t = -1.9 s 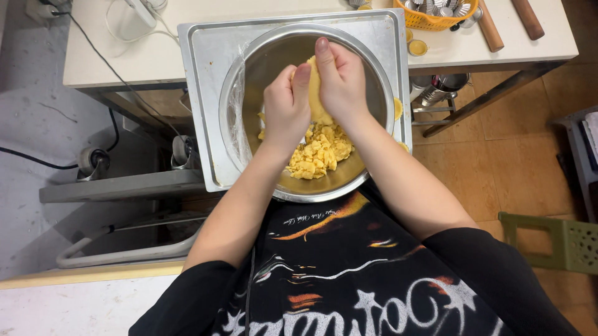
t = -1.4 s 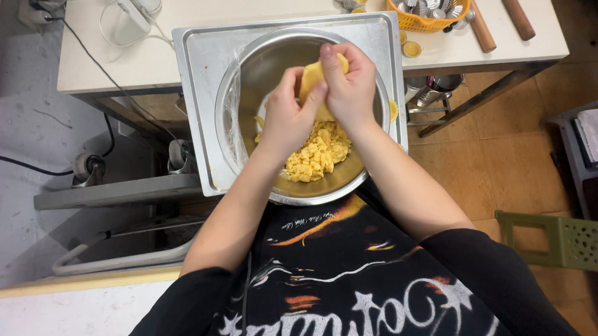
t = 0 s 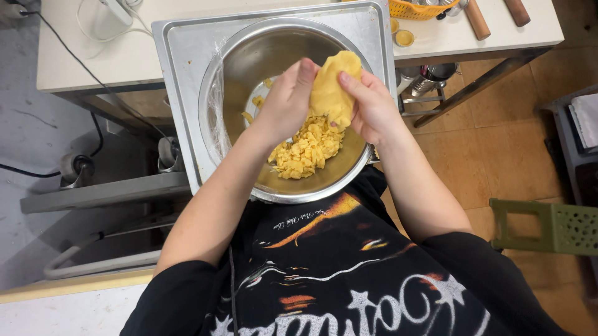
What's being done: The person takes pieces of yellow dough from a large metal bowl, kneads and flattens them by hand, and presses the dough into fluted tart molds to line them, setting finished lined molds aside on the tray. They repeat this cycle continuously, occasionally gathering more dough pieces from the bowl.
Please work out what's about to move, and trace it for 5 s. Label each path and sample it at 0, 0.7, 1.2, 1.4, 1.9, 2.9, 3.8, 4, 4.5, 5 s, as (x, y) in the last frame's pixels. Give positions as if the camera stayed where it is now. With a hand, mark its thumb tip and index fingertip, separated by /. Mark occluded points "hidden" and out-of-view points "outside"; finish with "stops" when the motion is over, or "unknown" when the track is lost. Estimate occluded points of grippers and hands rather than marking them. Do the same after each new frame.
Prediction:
flattened piece of yellow dough: (335, 89) (358, 72) (306, 104) (302, 101) (297, 100) (289, 92) (285, 87) (287, 86) (289, 89) (282, 103)
fluted metal tart mold: hidden (327, 78) hidden hidden hidden hidden (283, 89) (285, 87) (287, 90) hidden
left hand: (310, 60)/(324, 80) (317, 76)/(318, 65) (281, 94)/(305, 91) (299, 106)/(300, 90) (288, 102)/(290, 85) (285, 82)/(283, 75) (272, 95)/(270, 102) (272, 99)/(274, 101) (284, 108)/(277, 108) (283, 108)/(272, 110)
right hand: (346, 73)/(331, 71) (370, 62)/(362, 57) (300, 110)/(309, 83) (298, 108)/(304, 82) (298, 96)/(293, 96) (291, 91)/(286, 87) (282, 83)/(282, 73) (283, 79)/(275, 72) (287, 87)/(280, 65) (290, 97)/(283, 87)

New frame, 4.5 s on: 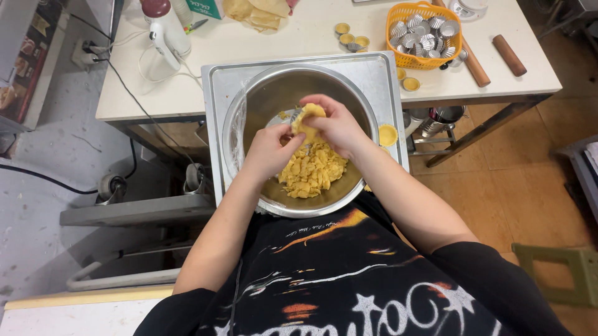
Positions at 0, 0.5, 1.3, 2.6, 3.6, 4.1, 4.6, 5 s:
flattened piece of yellow dough: (307, 122) (301, 135) (306, 129) (309, 120) (319, 115) (309, 128) (310, 134) (304, 131)
fluted metal tart mold: (306, 123) hidden hidden (309, 122) (319, 116) (309, 130) (310, 135) (304, 133)
left hand: (302, 138)/(296, 139) (301, 138)/(291, 140) (301, 136)/(293, 134) (306, 133)/(291, 128) (303, 139)/(300, 137) (304, 133)/(305, 125) (302, 137)/(299, 137) (301, 136)/(295, 134)
right hand: (306, 121)/(301, 103) (307, 130)/(302, 121) (309, 115)/(307, 104) (315, 117)/(313, 104) (315, 111)/(313, 101) (305, 129)/(302, 116) (308, 134)/(304, 135) (307, 132)/(302, 135)

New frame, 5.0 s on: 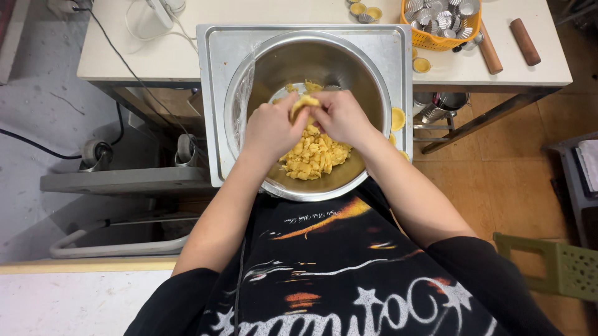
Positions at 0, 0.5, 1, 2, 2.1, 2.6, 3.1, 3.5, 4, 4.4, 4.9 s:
right hand: (309, 109)/(303, 112) (308, 113)/(303, 109) (308, 103)/(301, 106) (307, 113)/(303, 117) (305, 108)/(301, 106) (304, 99)/(299, 104) (305, 110)/(305, 112) (304, 107)/(302, 112) (305, 104)/(302, 99) (308, 101)/(301, 100) (304, 102)/(302, 105)

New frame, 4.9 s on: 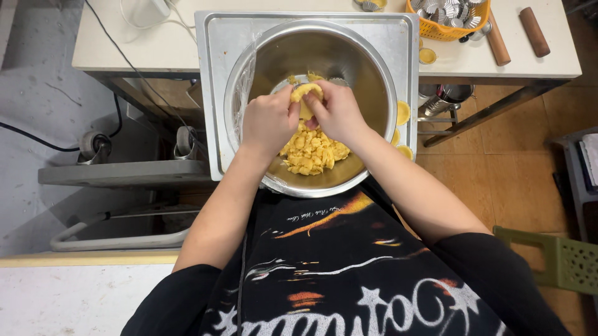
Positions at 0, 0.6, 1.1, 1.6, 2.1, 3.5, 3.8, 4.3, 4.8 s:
left hand: (296, 100)/(293, 97) (298, 99)/(294, 88) (298, 91)/(296, 82) (298, 93)/(296, 84) (296, 100)/(298, 79) (296, 98)/(293, 85) stops
right hand: (306, 95)/(303, 97) (306, 92)/(301, 90) (304, 88)/(298, 83) (305, 92)/(299, 91) (304, 97)/(297, 88) (302, 98)/(297, 99) (301, 97)/(296, 95) (303, 95)/(299, 101) (304, 95)/(298, 95)

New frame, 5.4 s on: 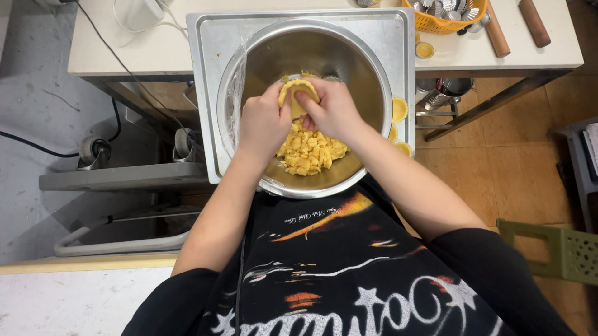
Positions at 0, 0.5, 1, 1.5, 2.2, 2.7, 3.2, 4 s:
flattened piece of yellow dough: (298, 97) (299, 95) (312, 94) (309, 105) (307, 110) (316, 86) (319, 85) (311, 97)
fluted metal tart mold: (298, 98) (299, 95) (312, 95) (308, 105) (307, 111) (316, 87) (319, 85) (310, 97)
left hand: (290, 93)/(287, 84) (292, 84)/(287, 71) (282, 80)/(290, 96) (286, 80)/(289, 90) (297, 86)/(294, 102) (297, 94)/(289, 105) (290, 98)/(289, 82) (285, 95)/(280, 71)
right hand: (298, 94)/(290, 91) (303, 89)/(300, 81) (310, 84)/(300, 85) (300, 100)/(296, 103) (301, 107)/(293, 101) (314, 88)/(315, 79) (316, 84)/(313, 75) (309, 97)/(302, 87)

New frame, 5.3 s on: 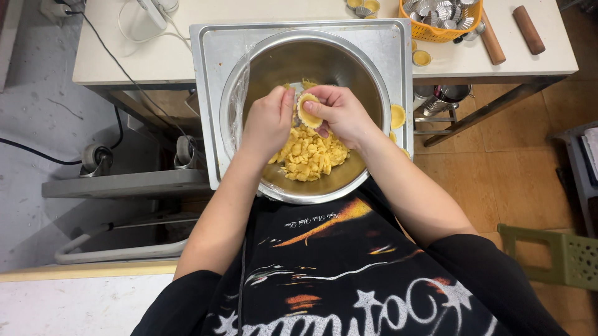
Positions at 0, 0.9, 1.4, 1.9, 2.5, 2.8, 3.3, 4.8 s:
flattened piece of yellow dough: (310, 110) (319, 92) (310, 100) (318, 94) (309, 111) (311, 106) (309, 114) (314, 100)
fluted metal tart mold: (309, 110) (319, 92) (310, 100) (318, 94) (309, 111) (310, 106) (309, 114) (314, 100)
left hand: (293, 91)/(287, 104) (299, 110)/(295, 120) (302, 106)/(293, 114) (297, 111)/(300, 113) (294, 94)/(294, 109) (291, 90)/(291, 89) (295, 97)/(295, 109) (290, 95)/(292, 80)
right hand: (305, 102)/(301, 100) (319, 83)/(315, 79) (311, 90)/(310, 81) (318, 85)/(320, 81) (304, 100)/(299, 98) (309, 101)/(303, 90) (304, 105)/(299, 103) (315, 93)/(311, 84)

